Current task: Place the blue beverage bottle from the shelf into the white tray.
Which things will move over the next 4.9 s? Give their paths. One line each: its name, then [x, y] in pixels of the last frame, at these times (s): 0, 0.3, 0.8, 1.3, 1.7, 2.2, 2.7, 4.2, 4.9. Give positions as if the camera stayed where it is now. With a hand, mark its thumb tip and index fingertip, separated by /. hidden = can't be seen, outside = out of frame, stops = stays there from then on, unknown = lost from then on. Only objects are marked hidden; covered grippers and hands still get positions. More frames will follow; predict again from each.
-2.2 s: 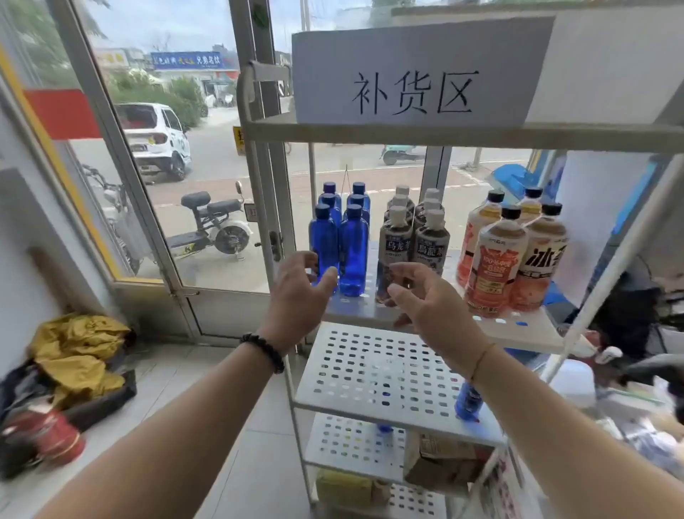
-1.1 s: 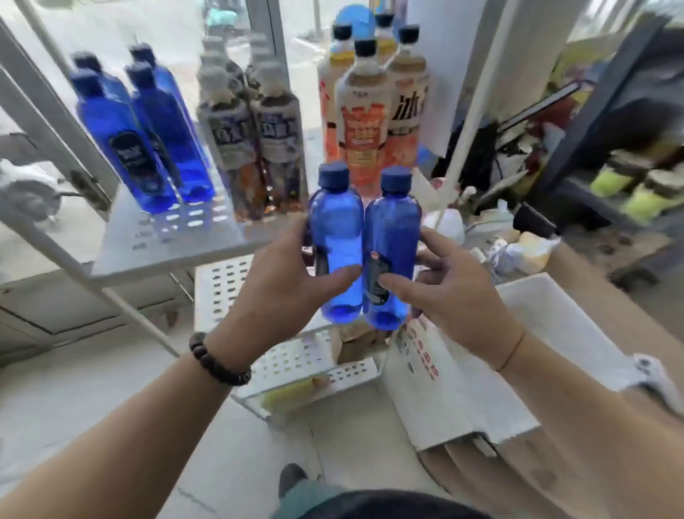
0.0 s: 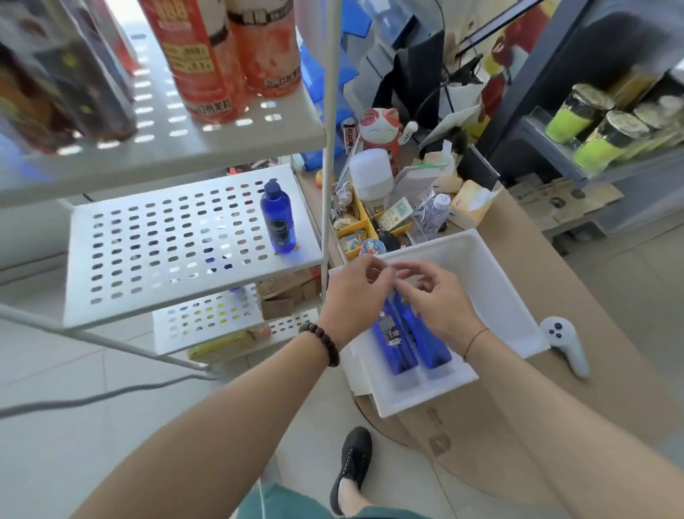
blue soda bottle: outside outside outside outside [75, 240] [443, 314] [434, 344] [434, 344] hidden
blue soda bottle: outside outside outside outside [233, 230] [471, 305] [468, 297] stops
blue soda bottle: outside outside outside outside outside hidden hidden outside [383, 304]
blue soda bottle: outside outside outside outside outside hidden hidden outside [432, 307]
left hand: [388, 271]/[388, 278] [160, 144]/[159, 150] outside outside [166, 274]/[144, 241] [468, 319]/[444, 335] [384, 250]/[381, 257] outside [414, 320]/[386, 334]
right hand: [396, 281]/[393, 267] [248, 196]/[240, 171] outside outside [187, 260]/[210, 200] [462, 307]/[474, 313] [400, 262]/[398, 248] outside [417, 312]/[441, 294]

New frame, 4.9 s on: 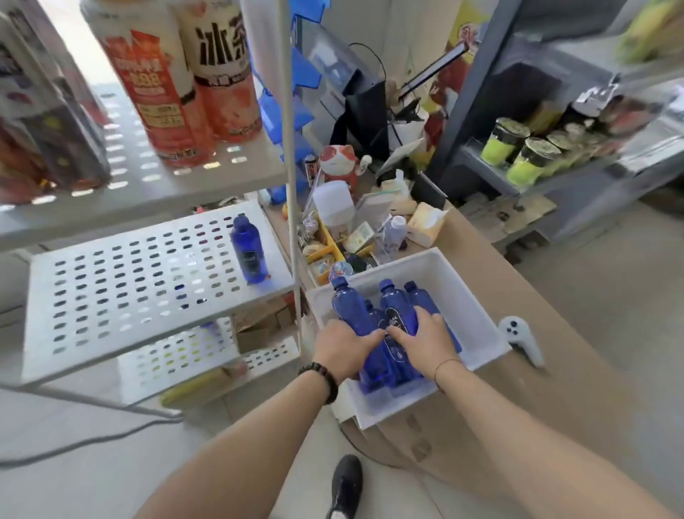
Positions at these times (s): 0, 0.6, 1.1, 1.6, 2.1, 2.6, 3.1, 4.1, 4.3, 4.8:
blue soda bottle: [354, 319] [367, 381] hidden hidden hidden hidden hidden hidden hidden hidden
brown oolong tea bottle: outside outside outside outside [366, 322] [347, 346] hidden hidden hidden hidden
brown oolong tea bottle: [2, 81] [2, 81] outside [64, 106] [412, 314] [394, 360] hidden hidden hidden hidden
brown oolong tea bottle: outside outside outside outside outside outside outside [342, 263] [388, 291] [383, 339]
brown oolong tea bottle: outside outside outside outside outside outside outside [391, 259] [440, 281] hidden
left hand: [385, 332]/[361, 349] [251, 246]/[245, 251] outside [83, 185]/[16, 134] [387, 323]/[371, 332] [309, 264]/[303, 264] outside [369, 283]/[350, 266] [413, 294]/[394, 306] [353, 299]/[342, 322]
right hand: [388, 326]/[408, 308] [291, 272]/[289, 236] outside/[20, 60] [103, 175]/[136, 119] [396, 324]/[407, 308] [337, 271]/[344, 247] outside/[13, 47] [371, 277]/[389, 230] [424, 291]/[435, 262] [391, 269]/[390, 249]

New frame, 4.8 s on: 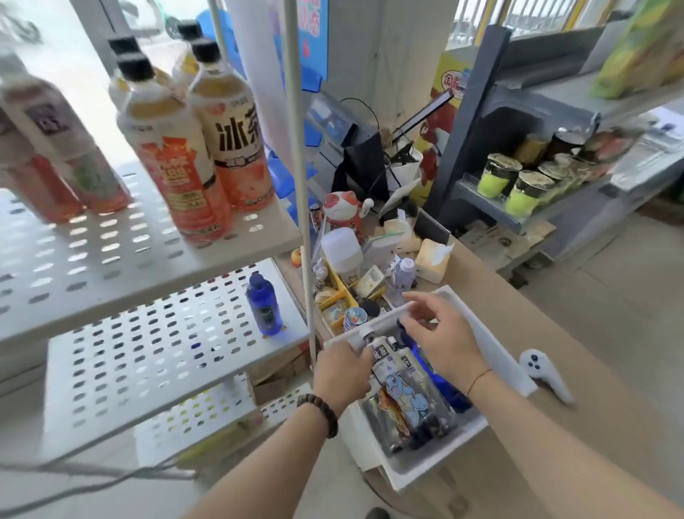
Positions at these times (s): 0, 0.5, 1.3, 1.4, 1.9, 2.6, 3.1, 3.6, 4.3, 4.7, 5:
brown oolong tea bottle: [32, 177] [32, 177] [29, 208] [78, 244] [375, 353] hidden hidden hidden hidden hidden hidden
brown oolong tea bottle: [62, 137] [62, 137] [75, 204] [134, 235] [437, 335] hidden hidden hidden hidden hidden hidden
large peach iced tea bottle: [173, 153] [173, 153] [173, 153] [173, 153] [173, 153] [173, 153] [173, 153] [200, 177] [325, 251] [473, 325] [493, 332]
large peach iced tea bottle: [126, 80] [126, 80] [126, 80] [126, 80] [126, 80] [126, 80] [126, 80] [126, 80] [154, 196] [390, 330] [420, 366]
left hand: [370, 351]/[361, 376] outside [8, 234]/outside [54, 268]/[14, 225] [405, 346]/[376, 341] [408, 320]/[400, 330] [172, 187]/[111, 158] [184, 222]/[169, 164] [202, 230]/[146, 197] [425, 341]/[395, 323] [447, 347]/[416, 361]
right hand: [405, 319]/[402, 298] [73, 243]/[42, 207] [7, 235]/[44, 175] [70, 267]/[101, 200] [412, 340]/[434, 304] [436, 333]/[427, 310] [197, 194]/[190, 131] [126, 188]/[179, 146] [291, 257]/[319, 217] [460, 309]/[458, 291] [474, 318]/[479, 311]

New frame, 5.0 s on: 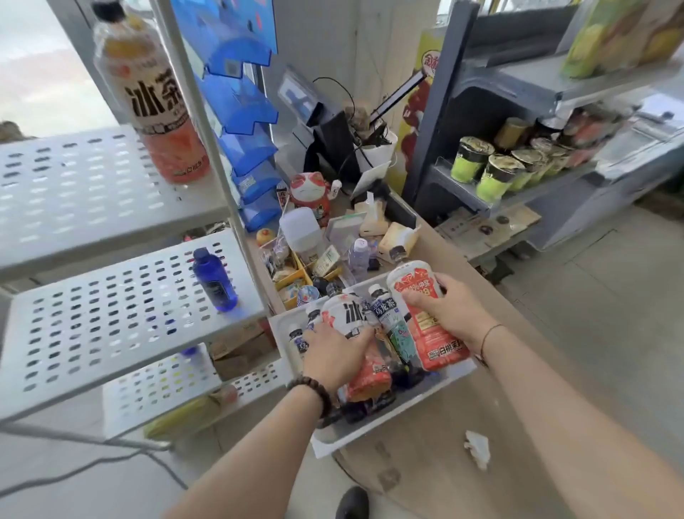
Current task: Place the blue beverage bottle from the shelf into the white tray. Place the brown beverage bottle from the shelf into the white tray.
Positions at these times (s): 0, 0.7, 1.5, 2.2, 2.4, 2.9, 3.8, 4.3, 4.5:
large peach iced tea bottle: [425, 310] [390, 321] [639, 377] stops
large peach iced tea bottle: [355, 342] [347, 335] [579, 333] stops
white plastic tray: [369, 358] [369, 358] [369, 353] [351, 471] outside hidden hidden hidden outside
left hand: [374, 323]/[349, 337] [346, 327]/[332, 324] [281, 328]/[306, 349] [278, 359]/[290, 372] [299, 445]/[298, 429] outside unknown
right hand: [400, 294]/[412, 289] [360, 300]/[377, 294] [422, 278]/[417, 315] [456, 384]/[433, 402] outside/[452, 511] unknown

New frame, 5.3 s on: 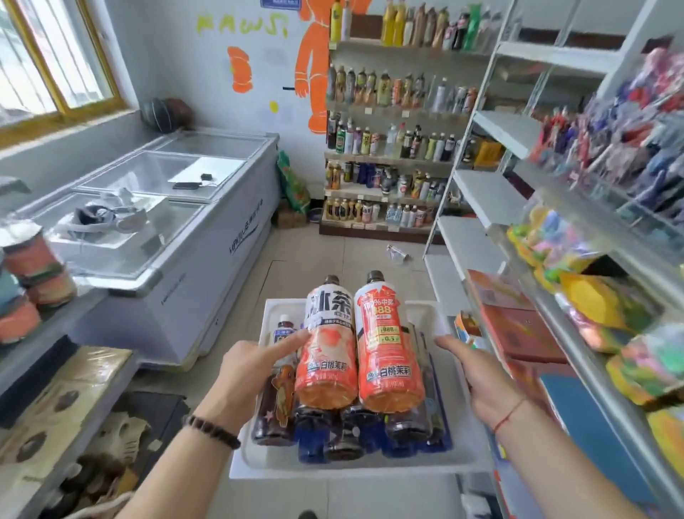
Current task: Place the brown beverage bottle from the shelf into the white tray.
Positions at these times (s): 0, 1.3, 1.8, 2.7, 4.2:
large peach iced tea bottle: [386, 345] [386, 345] [386, 345] [386, 345] [365, 211]
white plastic tray: [358, 387] [351, 153] [357, 171] [354, 235] [361, 225]
left hand: [313, 336]/[300, 359] [339, 133]/[334, 149] [347, 156]/[344, 165] [347, 225]/[343, 232] [362, 217]/[361, 216]
right hand: [434, 336]/[425, 355] [378, 147]/[375, 155] [380, 169]/[381, 173] [371, 236]/[373, 237] [360, 218]/[361, 220]

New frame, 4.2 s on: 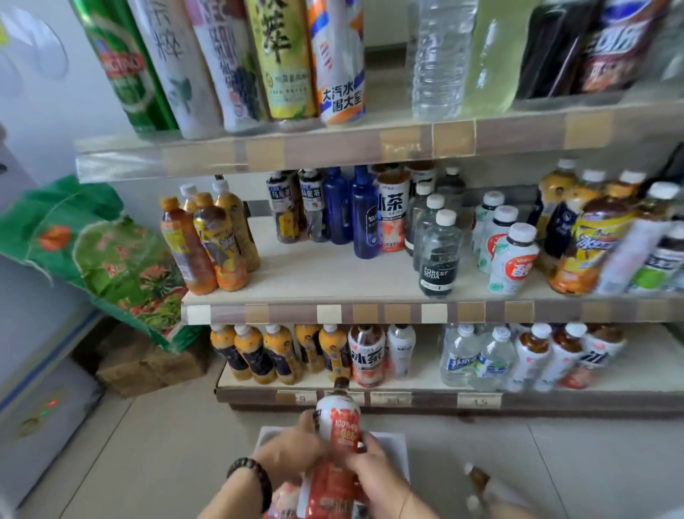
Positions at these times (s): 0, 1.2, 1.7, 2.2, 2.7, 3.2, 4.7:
large peach iced tea bottle: [333, 455] [384, 215] [352, 263] [352, 263] [352, 263] hidden hidden
large peach iced tea bottle: [283, 501] [283, 501] [283, 501] [304, 475] [351, 416] [385, 220] [387, 254]
left hand: [329, 447]/[330, 426] [376, 261]/[374, 237] [348, 276]/[355, 269] [328, 479]/[280, 465] [337, 423]/[346, 403] [370, 258]/[369, 226] [322, 480]/[305, 489]
right hand: [320, 467]/[331, 443] [374, 239]/[401, 232] [352, 283]/[358, 274] [340, 478]/[334, 470] [328, 435]/[336, 392] [359, 254]/[389, 227] [317, 486]/[348, 484]

